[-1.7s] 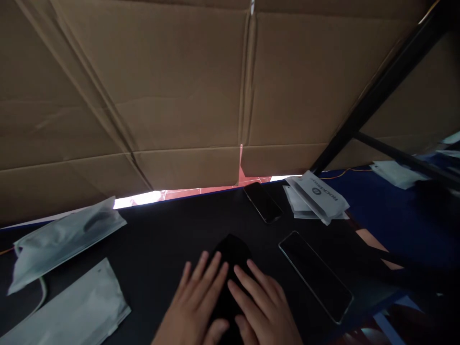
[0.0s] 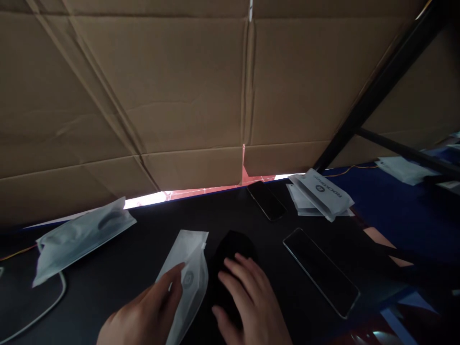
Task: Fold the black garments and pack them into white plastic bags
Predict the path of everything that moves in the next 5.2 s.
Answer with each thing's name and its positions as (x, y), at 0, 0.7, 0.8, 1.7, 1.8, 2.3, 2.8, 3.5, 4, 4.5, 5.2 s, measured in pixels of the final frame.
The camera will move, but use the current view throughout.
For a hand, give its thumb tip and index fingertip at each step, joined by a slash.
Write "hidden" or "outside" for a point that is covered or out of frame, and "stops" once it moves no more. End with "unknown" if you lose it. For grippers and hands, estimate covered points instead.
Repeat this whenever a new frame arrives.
black garment: (231, 278) (215, 293) (211, 296) (212, 287) (213, 282) (208, 279) (203, 285) (197, 281) (199, 291) (193, 283) (193, 285)
frosted white zip bag: (183, 283) (181, 278) (180, 277) (179, 272) (178, 272) (178, 270) (186, 263) (184, 269) (183, 273) (185, 281) (182, 287)
left hand: (174, 285)/(183, 270) (197, 267)/(203, 268) (197, 267)/(201, 270) (191, 298)/(200, 263) (189, 294)/(202, 261) (197, 278)/(204, 273) (192, 297)/(202, 276) unknown
right hand: (214, 305)/(216, 276) (208, 328)/(204, 307) (205, 328)/(203, 320) (195, 327)/(187, 305) (194, 319)/(189, 289) (187, 330)/(185, 318) (203, 310)/(190, 277) (182, 307)/(180, 270) (208, 330)/(200, 290) (190, 311)/(182, 273) (231, 278)/(220, 262)

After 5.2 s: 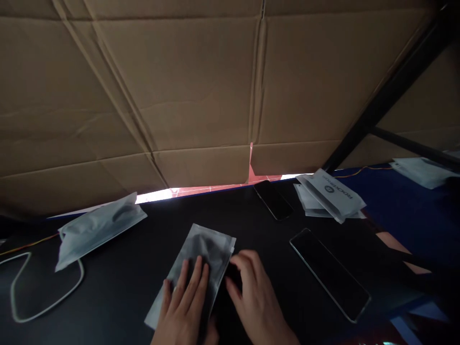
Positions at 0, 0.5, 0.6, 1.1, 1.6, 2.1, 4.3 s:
frosted white zip bag: (191, 278) (192, 272) (194, 272) (198, 271) (208, 296) (215, 294) hidden
left hand: (198, 313)/(209, 271) (190, 305)/(211, 270) (187, 307)/(212, 270) (211, 293)/(220, 281) (239, 242)/(235, 229) (236, 243)/(231, 242) unknown
right hand: (237, 274)/(226, 258) (233, 276)/(231, 235) (235, 280)/(232, 233) (238, 269)/(237, 234) (238, 253)/(241, 235) (236, 253)/(236, 261) (241, 301)/(229, 264)

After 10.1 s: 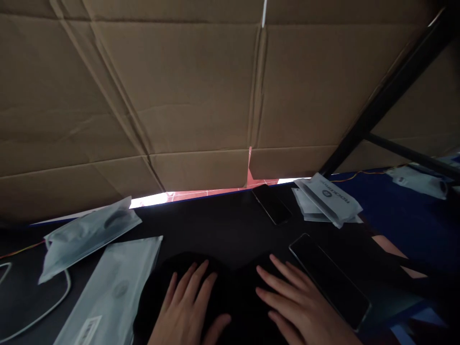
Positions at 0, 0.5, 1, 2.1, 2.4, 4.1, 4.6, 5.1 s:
black garment: (226, 302) (218, 299) (233, 293) (226, 291) (227, 290) (216, 300) (212, 297) (235, 294)
left hand: (221, 311)/(212, 274) (216, 301)/(213, 255) (219, 292)/(218, 250) (220, 258)/(216, 231) (202, 239)/(203, 220) (232, 317)/(244, 284) unknown
right hand: (271, 307)/(254, 294) (254, 343)/(239, 309) (272, 239)/(265, 228) (240, 258)/(240, 231) (253, 235)/(247, 220) (261, 308)/(248, 277) (256, 311)/(247, 278) (257, 312)/(249, 286)

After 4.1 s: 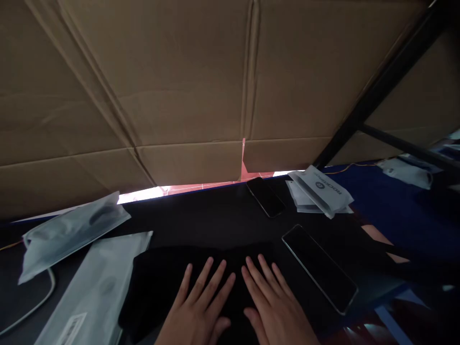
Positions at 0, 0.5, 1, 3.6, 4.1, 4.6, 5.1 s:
black garment: (208, 292) (206, 290) (228, 286) (216, 287) (215, 280) (217, 282) (217, 285)
frosted white zip bag with barcode: (93, 289) (93, 289) (93, 289) (93, 289) (150, 285) (171, 285) (170, 277)
right hand: (255, 298)/(241, 269) (249, 301)/(241, 270) (251, 302)/(242, 278) (268, 295)/(256, 267) (201, 330)/(202, 289) (200, 305)/(200, 307) (207, 343)/(202, 309)

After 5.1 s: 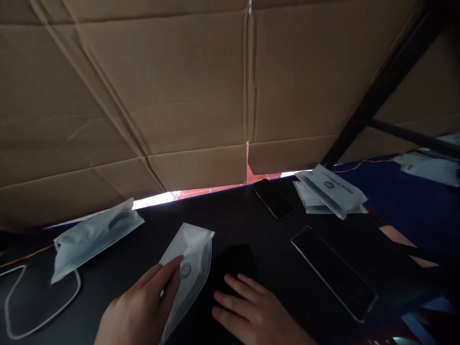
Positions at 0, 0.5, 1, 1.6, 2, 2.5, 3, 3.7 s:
black garment: (226, 287) (231, 278) (240, 284) (244, 286) (234, 287) (231, 285) (235, 290) (225, 288)
frosted white zip bag with barcode: (181, 278) (186, 269) (185, 270) (183, 270) (187, 268) (186, 269) (185, 263) (191, 265)
left hand: (174, 273)/(183, 264) (197, 277)/(205, 273) unknown
right hand: (219, 344)/(213, 310) (219, 298)/(213, 284) (212, 296)/(210, 284) (247, 275)/(237, 266) (222, 297)/(214, 282) (211, 320)/(203, 307) (229, 332)/(226, 274) (226, 301)/(210, 282)

